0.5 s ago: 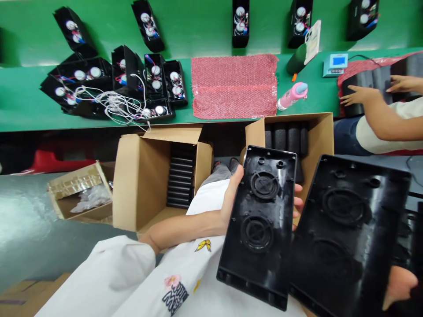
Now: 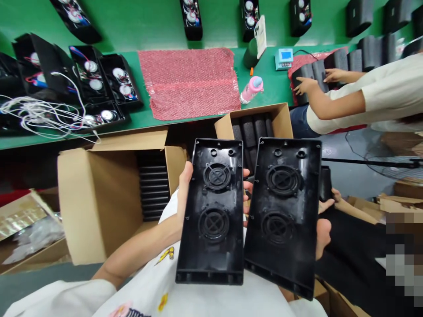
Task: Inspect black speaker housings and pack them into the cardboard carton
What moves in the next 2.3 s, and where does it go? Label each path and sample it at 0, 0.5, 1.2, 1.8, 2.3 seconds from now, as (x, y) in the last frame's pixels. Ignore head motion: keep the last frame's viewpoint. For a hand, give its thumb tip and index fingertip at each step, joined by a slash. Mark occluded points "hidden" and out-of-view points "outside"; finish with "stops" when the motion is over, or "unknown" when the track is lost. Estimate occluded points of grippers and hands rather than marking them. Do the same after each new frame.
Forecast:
black speaker housing half: (213, 211) (227, 179) (242, 170) (266, 154) (259, 159)
black speaker housing half: hidden hidden (251, 170) (270, 153) (263, 157)
left hand: (191, 160)/(246, 171) (228, 176)/(231, 149) (254, 161)/(239, 143) (242, 165)/(239, 166) (233, 167)/(232, 168)

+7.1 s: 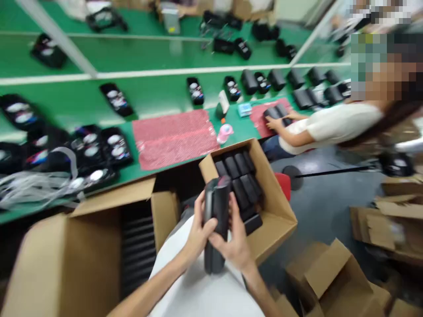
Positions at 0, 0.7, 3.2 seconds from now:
black speaker housing half: (210, 225) (241, 199) hidden
black speaker housing half: (221, 224) (247, 199) hidden
left hand: (212, 218)/(205, 193) (251, 197)/(237, 179) (118, 244)/(106, 241)

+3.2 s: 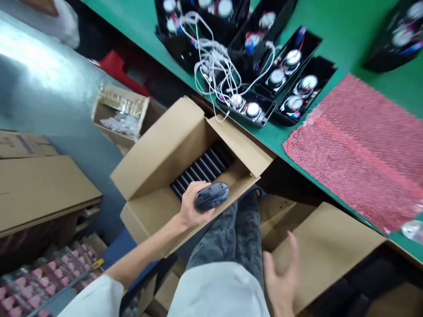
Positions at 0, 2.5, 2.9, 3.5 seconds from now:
black speaker housing half: (211, 200) hidden outside outside
black speaker housing half: (211, 192) hidden outside outside

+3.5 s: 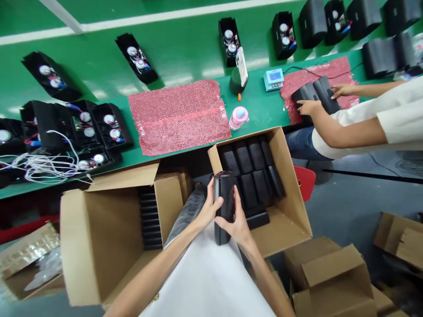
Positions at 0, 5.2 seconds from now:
left hand: (222, 194)/(217, 175) (143, 283)/(170, 216)
right hand: (214, 217)/(233, 186) (170, 279)/(199, 225)

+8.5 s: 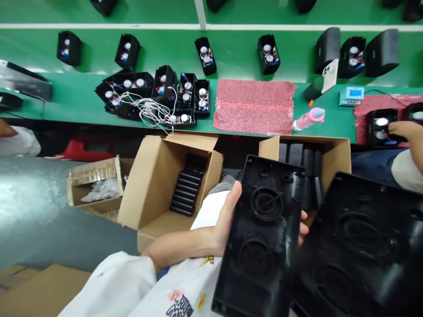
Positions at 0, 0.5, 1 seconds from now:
black speaker housing half: (261, 238) (253, 230) (270, 200)
left hand: (233, 177)/(302, 217) (234, 169)/(289, 201) (280, 191)/(275, 167)

